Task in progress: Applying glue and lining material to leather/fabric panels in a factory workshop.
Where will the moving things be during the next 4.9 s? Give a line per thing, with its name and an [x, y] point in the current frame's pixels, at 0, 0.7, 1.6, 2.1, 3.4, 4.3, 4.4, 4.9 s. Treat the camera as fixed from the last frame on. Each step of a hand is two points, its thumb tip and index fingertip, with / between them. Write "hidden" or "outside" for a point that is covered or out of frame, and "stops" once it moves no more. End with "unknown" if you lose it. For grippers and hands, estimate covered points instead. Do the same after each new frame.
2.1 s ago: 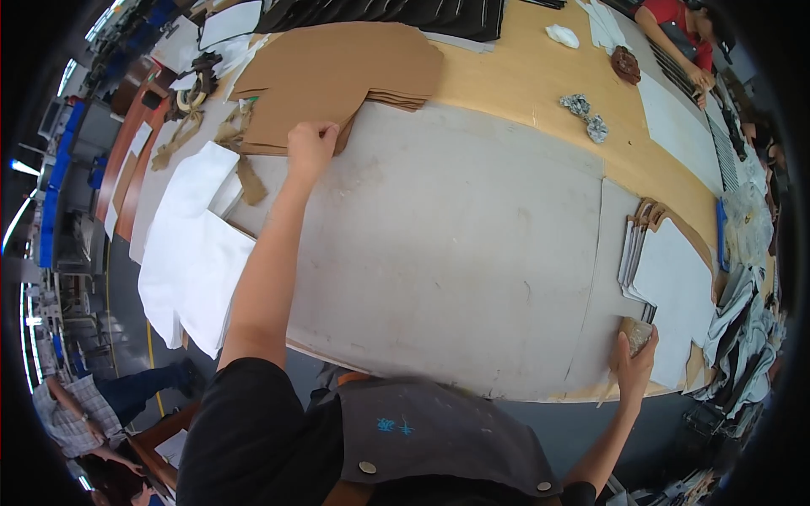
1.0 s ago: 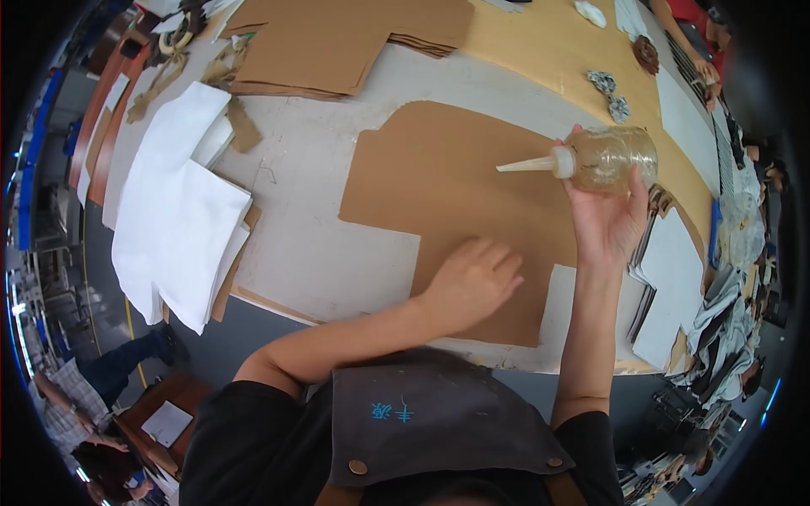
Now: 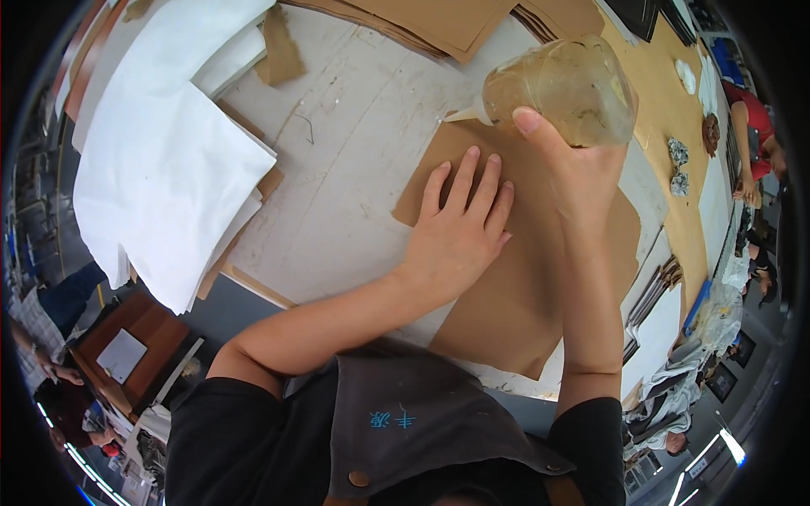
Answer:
clear glue squeeze bottle: [554, 94] [559, 98] [598, 110] [615, 116] [669, 209] [679, 251] [678, 255] [669, 279]
left hand: [500, 237]/[505, 189] [498, 235]/[505, 189] [489, 235]/[498, 191] [486, 237]/[496, 192] [458, 218]/[480, 177] [450, 209]/[474, 168] unknown

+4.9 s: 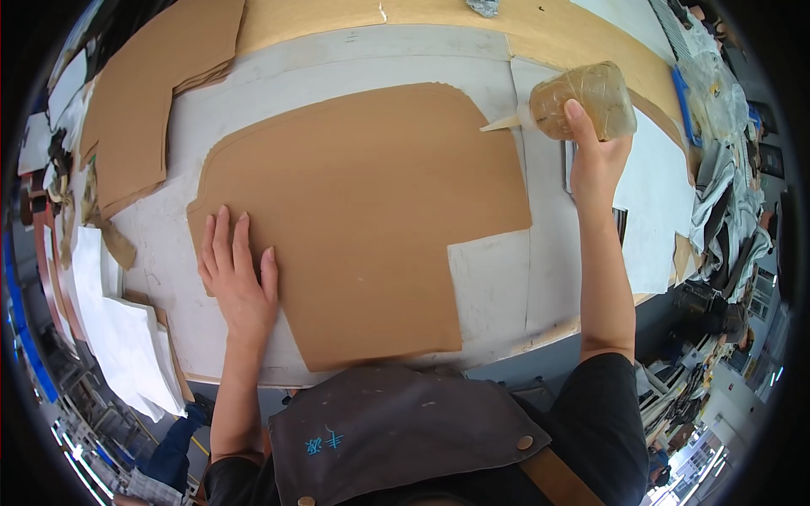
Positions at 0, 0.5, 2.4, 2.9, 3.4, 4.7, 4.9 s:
clear glue squeeze bottle: [578, 104] [596, 116] [620, 166] [610, 171] [613, 205] [550, 200] [549, 201]
right hand: [569, 98]/[586, 84] [588, 111]/[603, 97] [627, 164]/[627, 145] [606, 168]/[617, 150] [612, 204]/[619, 187] [549, 200]/[555, 176] [547, 202]/[554, 177]

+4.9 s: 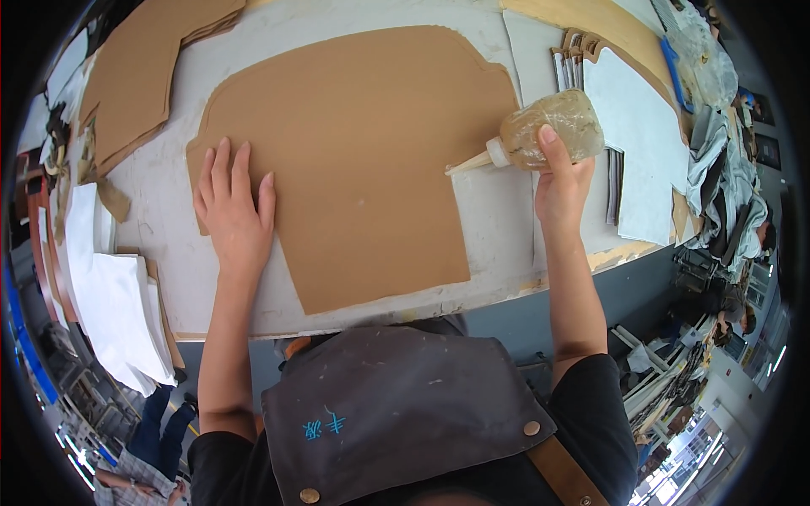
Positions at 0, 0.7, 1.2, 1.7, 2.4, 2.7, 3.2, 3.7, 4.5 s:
clear glue squeeze bottle: [547, 132] [550, 182] [558, 213] [560, 124] [241, 72] [225, 79] [230, 107] [219, 141] [218, 162]
left hand: [264, 177]/[244, 146] [261, 171]/[244, 141] [252, 172]/[230, 146] [233, 235]/[234, 215] [227, 255]/[218, 233] [230, 258]/[218, 237] [212, 257]/[204, 239] [197, 250]/[191, 239] [196, 246]/[191, 235]
right hand: [545, 128]/[550, 112] [549, 179]/[552, 154] [573, 216]/[563, 182] [600, 127]/[552, 90] [225, 74]/[248, 41] [208, 85]/[230, 51] [218, 115]/[231, 80] [199, 169]/[233, 91] [212, 206]/[220, 99]

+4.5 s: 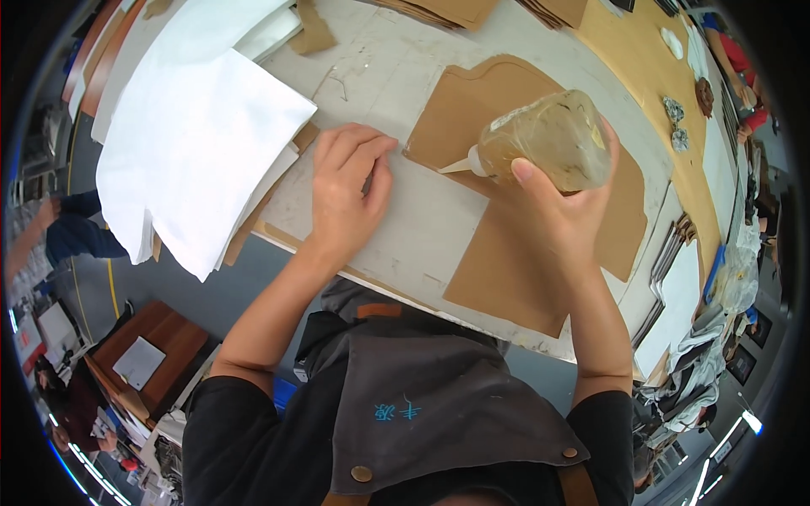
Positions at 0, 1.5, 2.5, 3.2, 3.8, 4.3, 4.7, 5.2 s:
clear glue squeeze bottle: [544, 143] [570, 243] [555, 317] [598, 339] [616, 345] [655, 316] [640, 293] [642, 283]
left hand: [377, 155]/[391, 142] [439, 147]/[452, 136] [440, 140]/[452, 130] [428, 134]/[444, 125] [419, 131]/[435, 121] [424, 134]/[437, 124] stops
right hand: [510, 165]/[578, 107] [555, 240]/[582, 198] [519, 324]/[586, 264] [564, 345]/[623, 305] [590, 349]/[638, 319] [660, 325]/[653, 278] [624, 276]/[638, 249] [644, 276]/[639, 241]

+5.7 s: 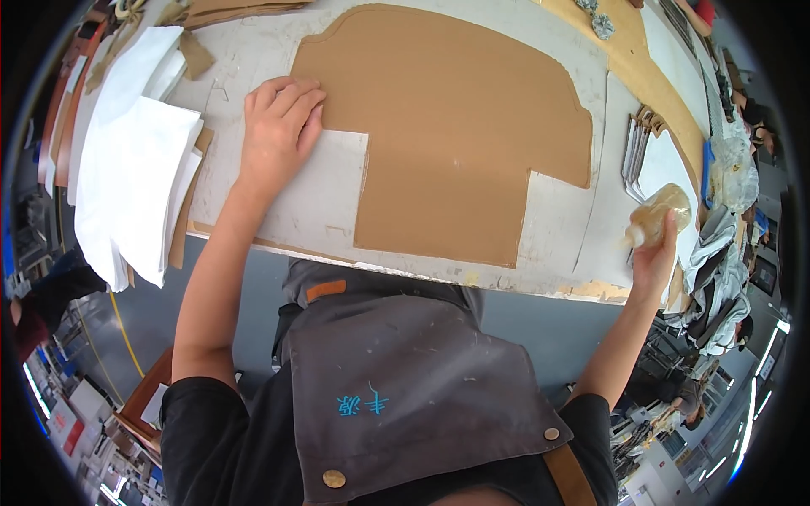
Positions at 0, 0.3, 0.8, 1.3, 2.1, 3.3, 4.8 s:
clear glue squeeze bottle: [658, 215] [637, 224] [627, 229] stops
white T-shaped lining sheet: [134, 148] [134, 148] [134, 148] [130, 168] [157, 166] [164, 148] [139, 158]
right hand: [673, 216]/[661, 200] [630, 221]/[645, 220] [549, 107]/[559, 81] [192, 150]/[191, 94] [201, 279]/[178, 274] [138, 84]/[145, 77] [211, 20]/[184, 22]

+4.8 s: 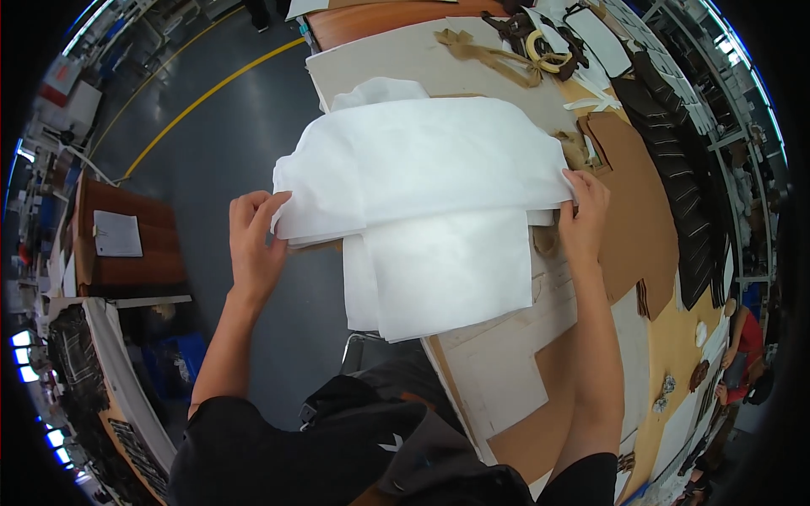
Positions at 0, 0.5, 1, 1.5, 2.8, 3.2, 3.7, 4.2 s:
white T-shaped lining sheet: [430, 183] [437, 101] [462, 86] [417, 191] [442, 197] [466, 235] [586, 370] [597, 405]
left hand: [274, 227]/[285, 195] [290, 33]/[286, 34] [275, 98]/[286, 78] [279, 242]/[291, 221] [276, 194]/[285, 184] [304, 244]/[323, 215] [492, 307]/[516, 291] [567, 330]/[579, 327]
right hand: [571, 199]/[567, 173] [591, 92]/[592, 83] [636, 155]/[633, 134] [580, 274]/[592, 242] [563, 215]/[571, 203] [591, 275]/[591, 256] [635, 418]/[643, 404] [613, 463]/[623, 453]

